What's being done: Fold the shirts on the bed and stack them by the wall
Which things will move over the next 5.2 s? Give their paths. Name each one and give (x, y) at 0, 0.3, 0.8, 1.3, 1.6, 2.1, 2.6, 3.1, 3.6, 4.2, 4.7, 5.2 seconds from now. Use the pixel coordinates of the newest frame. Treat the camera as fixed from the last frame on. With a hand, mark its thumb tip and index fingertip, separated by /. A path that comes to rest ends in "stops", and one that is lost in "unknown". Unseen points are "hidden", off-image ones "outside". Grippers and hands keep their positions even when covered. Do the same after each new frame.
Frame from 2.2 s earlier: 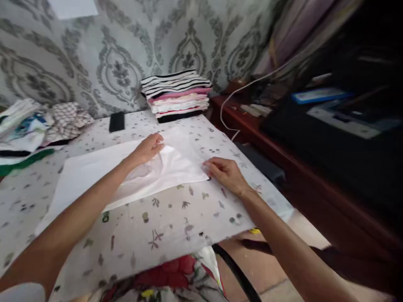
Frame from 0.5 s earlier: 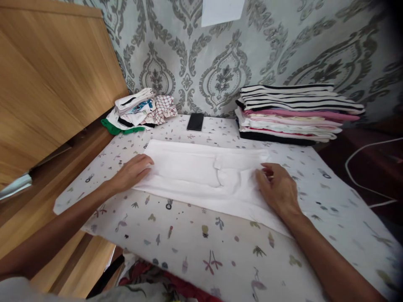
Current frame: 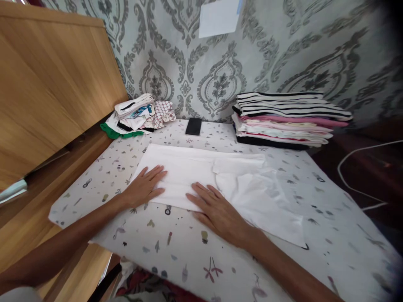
plain white shirt: (208, 183) (203, 182) (200, 181) (193, 176) (190, 174) (193, 177) (184, 177) (180, 174) stops
left hand: (163, 187)/(166, 172) (144, 173)/(146, 162) (188, 201)/(197, 186) (252, 197)/(254, 174) (253, 196)/(252, 180) (241, 167)/(242, 159) (212, 148)/(219, 155) (216, 163)/(217, 148) (194, 161)/(197, 144) (184, 159)/(184, 142) (180, 148)/(182, 142) (174, 181)/(167, 184)
right hand: (194, 210)/(186, 195) (202, 210)/(193, 196) (241, 201)/(234, 187) (285, 205)/(289, 197) (284, 210)/(295, 201) (286, 203)/(292, 201) (247, 185)/(240, 170) (212, 186)/(208, 167) (190, 188)/(184, 167) (173, 194)/(175, 175) (189, 198)/(179, 193) (186, 204)/(183, 207)

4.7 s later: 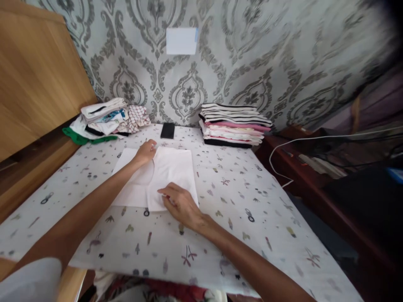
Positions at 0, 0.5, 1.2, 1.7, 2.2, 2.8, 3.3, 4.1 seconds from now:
left hand: (156, 151)/(157, 145) (151, 183)/(145, 186) (164, 193)/(162, 194) (157, 194)/(154, 196) (164, 182)/(167, 177) (151, 175)/(154, 172) (161, 203)/(164, 197) (160, 187)/(158, 194)
right hand: (165, 196)/(156, 193) (163, 202)/(161, 206) (163, 188)/(164, 187) (161, 187)/(164, 191) (159, 195)/(156, 199) (177, 191)/(173, 192) (181, 206)/(177, 201) (174, 201)/(169, 192)

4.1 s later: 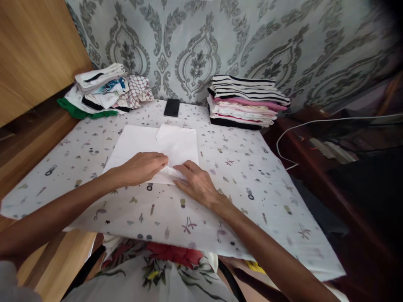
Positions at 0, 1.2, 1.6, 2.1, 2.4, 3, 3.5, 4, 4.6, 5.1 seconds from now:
plain white shirt: (157, 149) (160, 159) (163, 161) (162, 158) (162, 157) (161, 157) (162, 156) (162, 159) (163, 161) (159, 156)
left hand: (164, 163)/(161, 170) (162, 123)/(163, 121) (165, 128)/(170, 122) (170, 126)/(170, 119) (169, 131)/(171, 120) (170, 133)/(170, 135) (176, 125)/(173, 128) (168, 128)/(170, 126) (175, 143)/(174, 133) (163, 119)/(162, 114)
right hand: (177, 178)/(173, 169) (178, 134)/(173, 131) (170, 130)/(168, 124) (174, 125)/(173, 120) (172, 129)/(176, 130) (175, 121)/(179, 124) (173, 117)/(175, 120) (177, 124)/(177, 122) (174, 140)/(170, 133) (198, 146)/(199, 142)

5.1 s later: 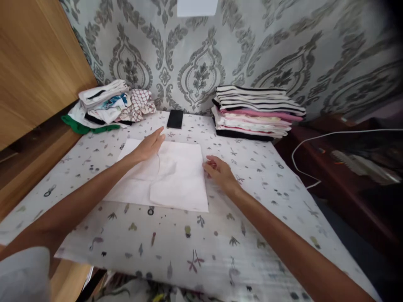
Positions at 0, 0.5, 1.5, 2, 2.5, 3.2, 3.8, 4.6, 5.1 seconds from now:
plain white shirt: (161, 174) (160, 175) (136, 171) (129, 172) (126, 165) (128, 170) (126, 171) (187, 165) (273, 76)
left hand: (164, 136)/(163, 128) (181, 171)/(177, 150) (127, 133)/(145, 142) (114, 157)/(119, 158) (128, 152)/(136, 146) (144, 136)/(146, 138) (136, 143)/(135, 139) (163, 154)/(168, 140) (244, 87)/(241, 75)
right hand: (202, 164)/(203, 158) (192, 169)/(194, 165) (133, 149)/(138, 137) (114, 157)/(122, 146) (105, 199)/(101, 181) (132, 202)/(128, 204) (138, 188)/(142, 189) (221, 171)/(215, 166) (302, 76)/(302, 75)

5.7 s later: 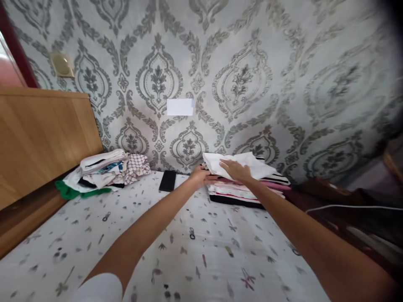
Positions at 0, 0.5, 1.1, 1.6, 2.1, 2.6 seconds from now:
white printed shirt with black sleeves: (103, 159) (103, 159) (107, 158) (89, 142) (110, 196) (139, 275)
left hand: (213, 172)/(208, 166) (162, 201)/(161, 198) (98, 154)/(98, 156) (67, 108)/(69, 112) unknown
right hand: (219, 164)/(218, 160) (244, 167)/(242, 172) (236, 237)/(233, 225) (208, 250)/(204, 239) (197, 245)/(189, 230) outside/(154, 283)

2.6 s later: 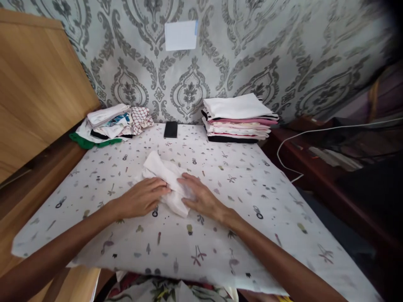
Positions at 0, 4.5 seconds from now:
white printed shirt with black sleeves: (165, 182) (191, 181)
left hand: (160, 194)/(169, 192) (108, 192)/(99, 195)
right hand: (182, 200)/(176, 181) (257, 191)/(260, 187)

